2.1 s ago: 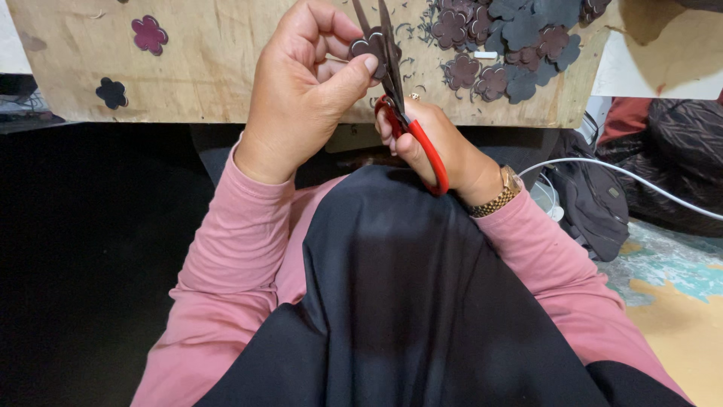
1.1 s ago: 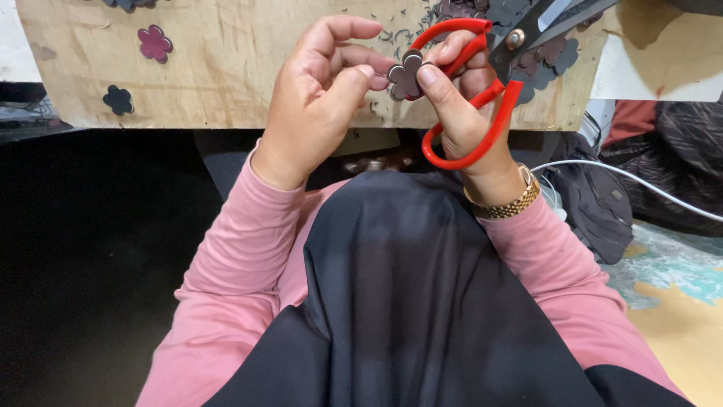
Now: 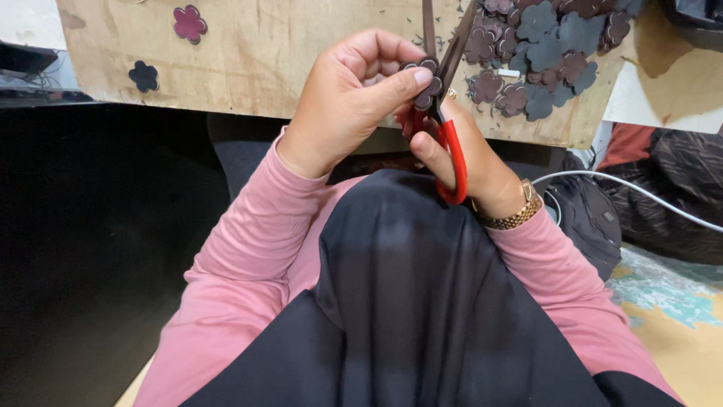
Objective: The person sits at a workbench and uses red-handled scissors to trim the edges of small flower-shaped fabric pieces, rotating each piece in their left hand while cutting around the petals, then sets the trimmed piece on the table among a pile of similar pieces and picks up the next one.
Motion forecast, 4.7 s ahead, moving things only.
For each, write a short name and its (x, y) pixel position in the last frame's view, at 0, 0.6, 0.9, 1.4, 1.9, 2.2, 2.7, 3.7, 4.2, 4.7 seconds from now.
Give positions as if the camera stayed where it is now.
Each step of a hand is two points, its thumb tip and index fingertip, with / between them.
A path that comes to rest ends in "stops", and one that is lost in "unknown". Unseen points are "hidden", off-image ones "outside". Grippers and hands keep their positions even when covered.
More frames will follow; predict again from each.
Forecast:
dark brown fabric flower: (423, 84) (427, 84) (430, 86) (432, 81) (427, 78) (417, 79) (401, 69) (410, 76) (411, 72) (410, 70)
left hand: (417, 78)/(416, 66) (419, 68)/(417, 68) (423, 69)/(420, 71) (425, 66)/(424, 64) (419, 63)/(420, 62) (410, 66)/(411, 62) (403, 60)/(410, 45) (411, 62)/(406, 52) (409, 59)/(404, 48) (409, 57)/(404, 46)
right hand: (415, 144)/(402, 107) (426, 147)/(403, 119) (431, 151)/(405, 117) (433, 137)/(410, 122) (432, 134)/(411, 128) (427, 137)/(411, 133) (429, 130)/(407, 127) (423, 143)/(403, 125) (420, 132)/(403, 125) (426, 130)/(406, 129)

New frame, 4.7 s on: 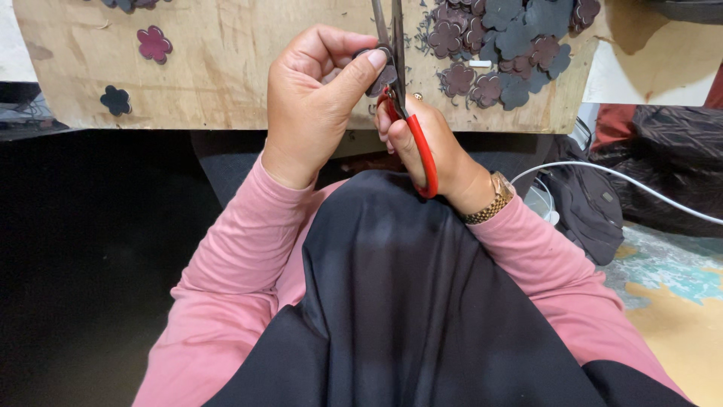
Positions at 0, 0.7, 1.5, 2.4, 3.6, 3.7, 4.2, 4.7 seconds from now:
dark brown fabric flower: (378, 70) (357, 68) (343, 63) (339, 55) (343, 61) (342, 60) (342, 53) (374, 74)
left hand: (375, 58)/(369, 47) (362, 65)/(342, 25) (356, 56)/(326, 8) (351, 62)/(324, 5) (350, 71)/(325, 12) (349, 71)/(324, 12) (345, 63)/(323, 4) (374, 83)/(371, 70)
right hand: (397, 130)/(383, 129) (389, 134)/(384, 136) (385, 133)/(386, 140) (384, 138)/(384, 140) (388, 144)/(386, 144) (389, 145)/(389, 145) (387, 147)/(388, 145) (399, 141)/(379, 130)

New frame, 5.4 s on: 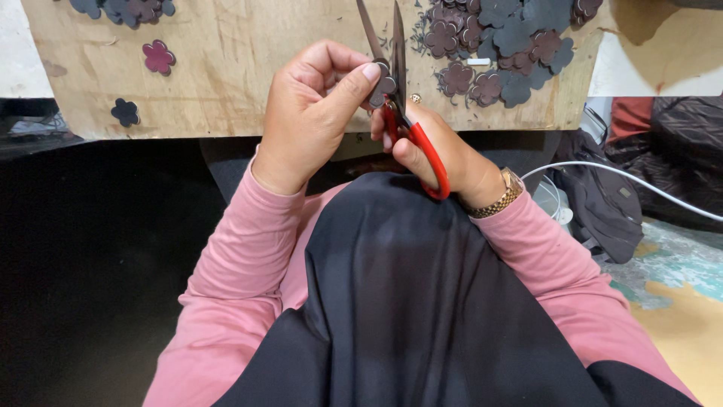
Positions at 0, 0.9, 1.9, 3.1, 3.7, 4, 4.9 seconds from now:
dark brown fabric flower: (380, 84) (388, 76) (371, 68) (384, 71) (385, 67) (384, 66) (362, 67)
left hand: (370, 72)/(370, 73) (378, 67)/(380, 66) (370, 61)/(372, 50) (381, 68)/(375, 63) (383, 63)/(377, 55) (380, 63)/(375, 55) (368, 61)/(367, 52)
right hand: (399, 151)/(379, 129) (400, 136)/(384, 125) (401, 133)/(376, 112) (400, 145)/(381, 124) (399, 128)/(372, 99) (400, 127)/(373, 100) (396, 136)/(390, 136)

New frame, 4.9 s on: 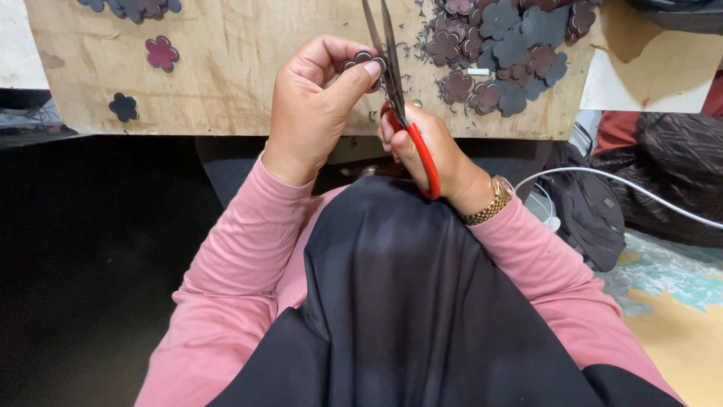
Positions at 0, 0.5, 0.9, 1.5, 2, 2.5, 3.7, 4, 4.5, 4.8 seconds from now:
red-handled scissors: (399, 109) (396, 110) (396, 110) (396, 112) (398, 112) (399, 111) (393, 113) (397, 113) (446, 76) (453, 69)
dark brown fabric flower: (365, 71) (357, 70) (355, 64) (362, 59) (364, 59) (365, 61) (356, 57) (353, 57) (360, 46) (365, 42)
left hand: (372, 67)/(371, 57) (368, 68)/(358, 47) (363, 69)/(345, 35) (368, 63)/(342, 26) (368, 65)/(342, 25) (369, 70)/(342, 34) (356, 69)/(331, 23) (352, 68)/(341, 34) (301, 23)/(351, 30) (333, 36)/(361, 38)
right hand: (398, 139)/(389, 141) (395, 139)/(387, 144) (392, 137)/(387, 144) (398, 146)/(384, 141) (400, 143)/(387, 142) (398, 140)/(389, 143) (391, 145)/(390, 146) (393, 148)/(390, 136) (476, 79)/(422, 106) (490, 64)/(434, 102)

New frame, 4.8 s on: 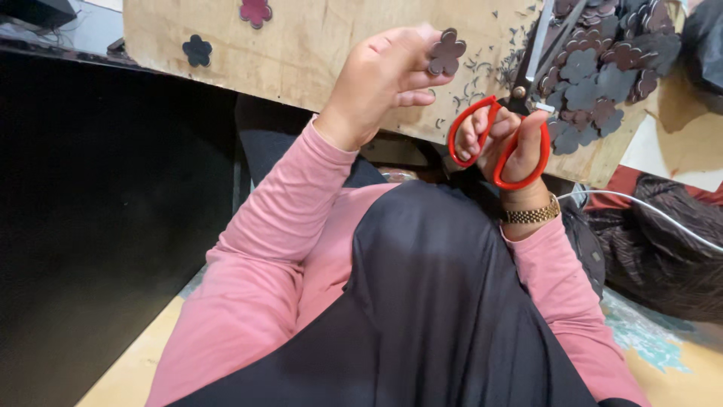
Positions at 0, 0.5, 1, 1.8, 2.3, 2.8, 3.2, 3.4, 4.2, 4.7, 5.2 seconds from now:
red-handled scissors: (517, 98) (520, 95) (520, 96) (604, 112) (615, 105) (585, 106) (589, 105) (597, 105) (603, 111) stops
dark brown fabric flower: (445, 52) outside hidden hidden hidden hidden hidden hidden hidden hidden hidden
dark brown fabric flower: (530, 73) (530, 73) (530, 73) (530, 73) (530, 73) (539, 46) (524, 45) (520, 49) (518, 12) (526, 19) (498, 59)
left hand: (420, 37)/(439, 47) outside outside (498, 91)/(493, 10) (506, 69)/(505, 30) (486, 49)/(491, 39) (476, 45)/(494, 12) (485, 55)/(504, 4) (483, 11)/outside (496, 13)/outside (456, 46)/(478, 25)
right hand: (555, 102)/(488, 124) (541, 90)/(478, 120) (529, 95)/(476, 115) (613, 120)/(550, 114) (618, 104)/(558, 97) (571, 103)/(535, 98) (562, 90)/(538, 93) (571, 90)/(543, 93) (569, 95)/(554, 97) (579, 94)/(561, 94) (569, 101)/(554, 101)

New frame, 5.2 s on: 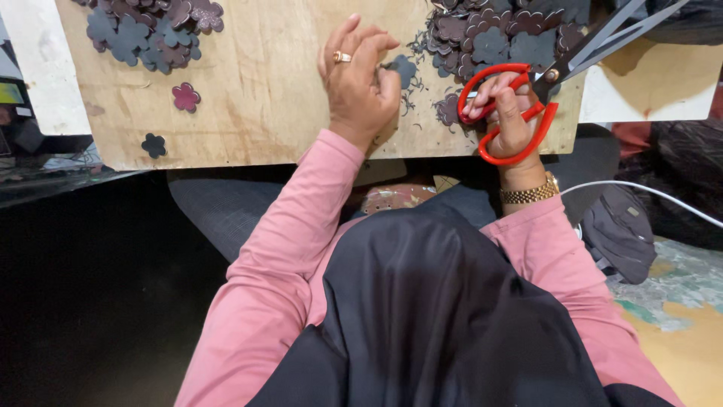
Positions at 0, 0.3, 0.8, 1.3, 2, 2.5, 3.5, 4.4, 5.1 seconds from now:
red-handled scissors: (546, 80) (544, 81) (544, 81) outside outside (540, 25) (419, 119) (416, 123) (409, 124)
dark brown fabric flower: (399, 72) (399, 72) (396, 68) (416, 45) (405, 78) (413, 70) (376, 72) (386, 73) (379, 68)
left hand: (383, 63)/(394, 38) (399, 83)/(390, 65) (391, 70)/(387, 64) (403, 55)/(407, 73) (390, 79)/(397, 95) (413, 78)/(402, 61) (374, 84)/(371, 45) (384, 83)/(348, 50) (377, 79)/(343, 50)
right hand: (505, 78)/(493, 81) (503, 84)/(495, 84) (502, 81)/(493, 84) (433, 45)/(451, 32) (476, 24)/(480, 27) (456, 58)/(479, 45) (394, 175)/(389, 120) (401, 177)/(387, 129) (411, 161)/(388, 138)

